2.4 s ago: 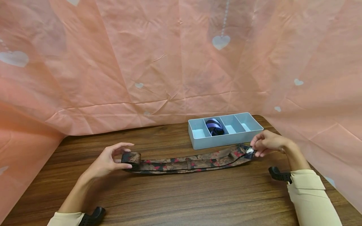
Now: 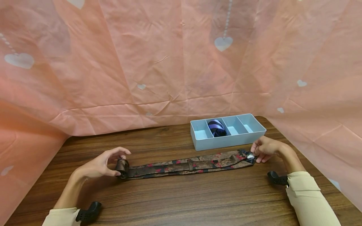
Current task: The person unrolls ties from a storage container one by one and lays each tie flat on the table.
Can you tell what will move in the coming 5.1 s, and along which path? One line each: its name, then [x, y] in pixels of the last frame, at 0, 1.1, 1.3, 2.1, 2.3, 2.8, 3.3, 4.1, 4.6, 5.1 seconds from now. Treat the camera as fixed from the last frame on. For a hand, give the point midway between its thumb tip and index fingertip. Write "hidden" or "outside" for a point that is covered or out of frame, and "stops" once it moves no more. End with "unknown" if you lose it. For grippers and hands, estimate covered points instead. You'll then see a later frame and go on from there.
brown floral tie: [181, 166] [179, 167] [179, 167] [178, 167] [177, 167] [175, 167] [174, 167] [174, 167] [171, 168] [168, 169]
left hand: [130, 164] [128, 167] [129, 167] [125, 164] [122, 164] [111, 167] [110, 171] [114, 171] [97, 165] [92, 172]

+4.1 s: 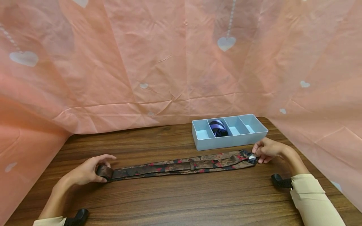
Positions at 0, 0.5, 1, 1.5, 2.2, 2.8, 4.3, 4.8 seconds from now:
brown floral tie: [175, 167] [172, 167] [169, 168] [168, 168] [164, 169] stops
left hand: [116, 169] [99, 163] [94, 170] [96, 170] [78, 172] [82, 165] [168, 142] [192, 132]
right hand: [258, 155] [258, 155] [258, 155] [258, 155] [259, 155] [260, 154] [263, 124] [263, 124]

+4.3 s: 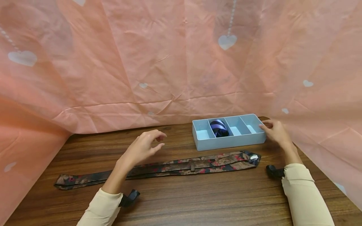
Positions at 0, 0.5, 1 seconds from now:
left hand: [168, 142] [192, 132] unknown

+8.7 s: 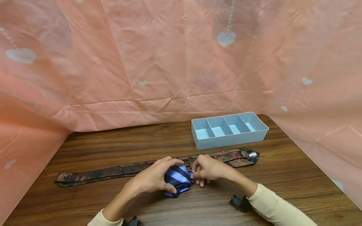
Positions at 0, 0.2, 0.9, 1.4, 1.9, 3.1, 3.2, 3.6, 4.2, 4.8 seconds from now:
blue striped tie: [179, 180] [180, 179] [184, 178] [182, 178] [175, 181] [168, 184] [167, 184] [168, 184] [166, 185] [164, 186]
left hand: [184, 176] [187, 177] [192, 174] [186, 171] [179, 173] [163, 179] [165, 179] [168, 173] [157, 171] [147, 174]
right hand: [196, 177] [198, 176] [202, 178] [204, 178] [206, 179] [207, 179] [207, 179] [207, 179] [211, 179] [213, 179]

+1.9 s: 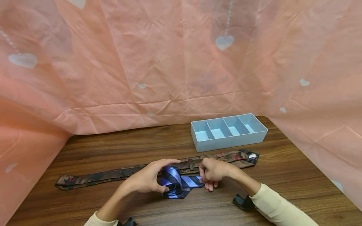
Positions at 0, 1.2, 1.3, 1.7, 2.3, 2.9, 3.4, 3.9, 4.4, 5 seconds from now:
blue striped tie: [175, 183] [168, 186] [168, 186] [168, 186] [166, 187] [164, 188] stops
left hand: [179, 175] [163, 181] [165, 181] [168, 175] [157, 173] [147, 176] [143, 181] [149, 181] [148, 179] [142, 174]
right hand: [206, 181] [207, 181] [207, 181] [207, 181] [211, 180] [213, 180] [213, 181] [214, 180] [213, 181] [217, 180]

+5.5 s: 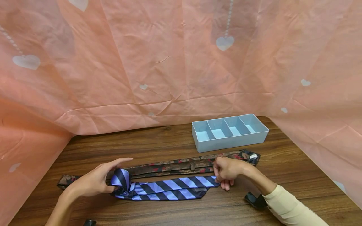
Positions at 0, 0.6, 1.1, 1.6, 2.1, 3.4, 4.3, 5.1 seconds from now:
blue striped tie: [161, 189] [160, 190] [163, 188] [191, 185] [198, 187] [197, 188] [194, 189] [193, 189]
left hand: [129, 174] [123, 182] [127, 173] [150, 170] [162, 179] [159, 178] [147, 181] [145, 185]
right hand: [220, 179] [221, 179] [230, 174] [261, 168] [262, 172] stops

